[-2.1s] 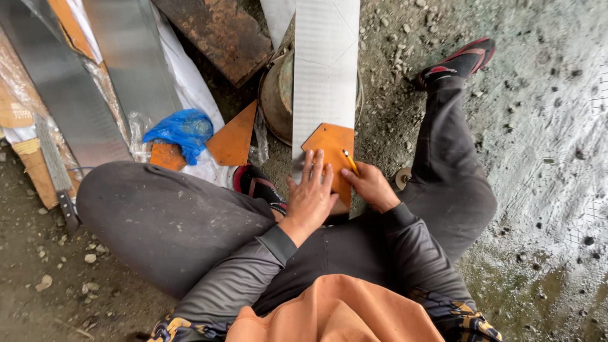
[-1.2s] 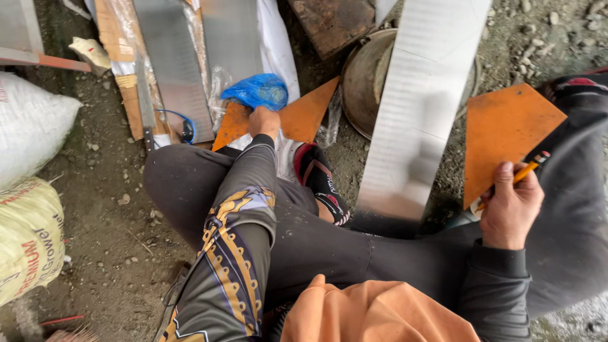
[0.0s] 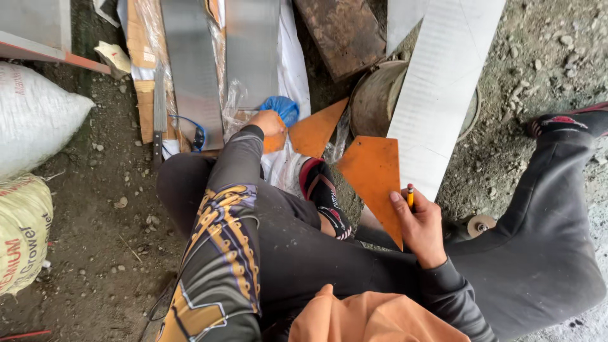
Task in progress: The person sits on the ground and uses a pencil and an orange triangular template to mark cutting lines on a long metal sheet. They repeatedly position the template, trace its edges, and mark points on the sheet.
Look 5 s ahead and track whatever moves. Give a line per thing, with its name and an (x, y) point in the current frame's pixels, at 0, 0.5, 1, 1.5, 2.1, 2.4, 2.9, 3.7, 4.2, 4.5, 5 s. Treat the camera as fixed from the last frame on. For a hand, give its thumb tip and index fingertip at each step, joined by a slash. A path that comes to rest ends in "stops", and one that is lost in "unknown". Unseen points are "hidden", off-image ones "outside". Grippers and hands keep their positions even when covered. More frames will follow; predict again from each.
yellow pencil: (410, 198) (396, 187) (403, 184) (396, 166) (544, 194) (524, 182) (590, 162) (559, 127) (485, 106) (481, 109) (471, 118)
plain orange template: (374, 176) (360, 168) (369, 162) (299, 137) (291, 106) stops
speckled orange template: (272, 142) (281, 125) (300, 91) outside outside (556, 162) (590, 147) (581, 130) (523, 131) (512, 126) (521, 123)
long shiny metal sheet: (437, 106) (437, 106) (437, 106) (437, 106) (446, 113) (442, 109) (420, 97) (428, 86) stops
blue plastic bag: (281, 109) hidden hidden hidden hidden hidden (232, 170) stops
left hand: (280, 130)/(272, 120) (242, 137)/(231, 132) (275, 64)/(266, 63) (350, 132)/(348, 121) (389, 160)/(373, 164) (383, 162)/(373, 174) (397, 163)/(399, 171) (416, 139)/(403, 115) (389, 136)/(391, 117) (428, 163)/(431, 128) (427, 152)/(433, 116)
right hand: (395, 188)/(397, 196) (381, 186)/(387, 194) (386, 180)/(388, 185) (385, 168)/(385, 157) (540, 177)/(533, 178) (521, 166)/(518, 171) (565, 151)/(561, 149) (540, 126)/(548, 137) (477, 112)/(481, 115) (472, 114)/(480, 118) (461, 124)/(473, 117)

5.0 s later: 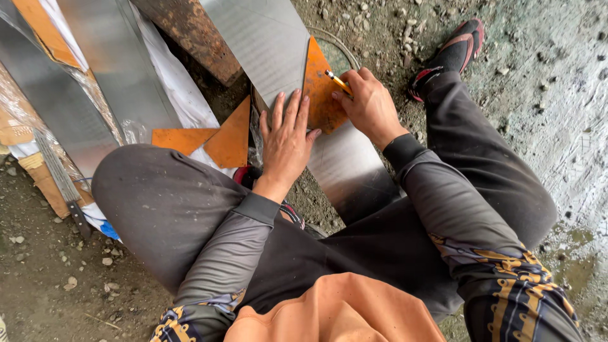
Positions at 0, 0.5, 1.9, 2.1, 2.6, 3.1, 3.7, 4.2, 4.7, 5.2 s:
right hand: (335, 94)/(344, 82) (338, 96)/(344, 81) (346, 98)/(354, 94) (345, 100)/(355, 99) (347, 106)/(355, 104) (344, 109)/(353, 106) stops

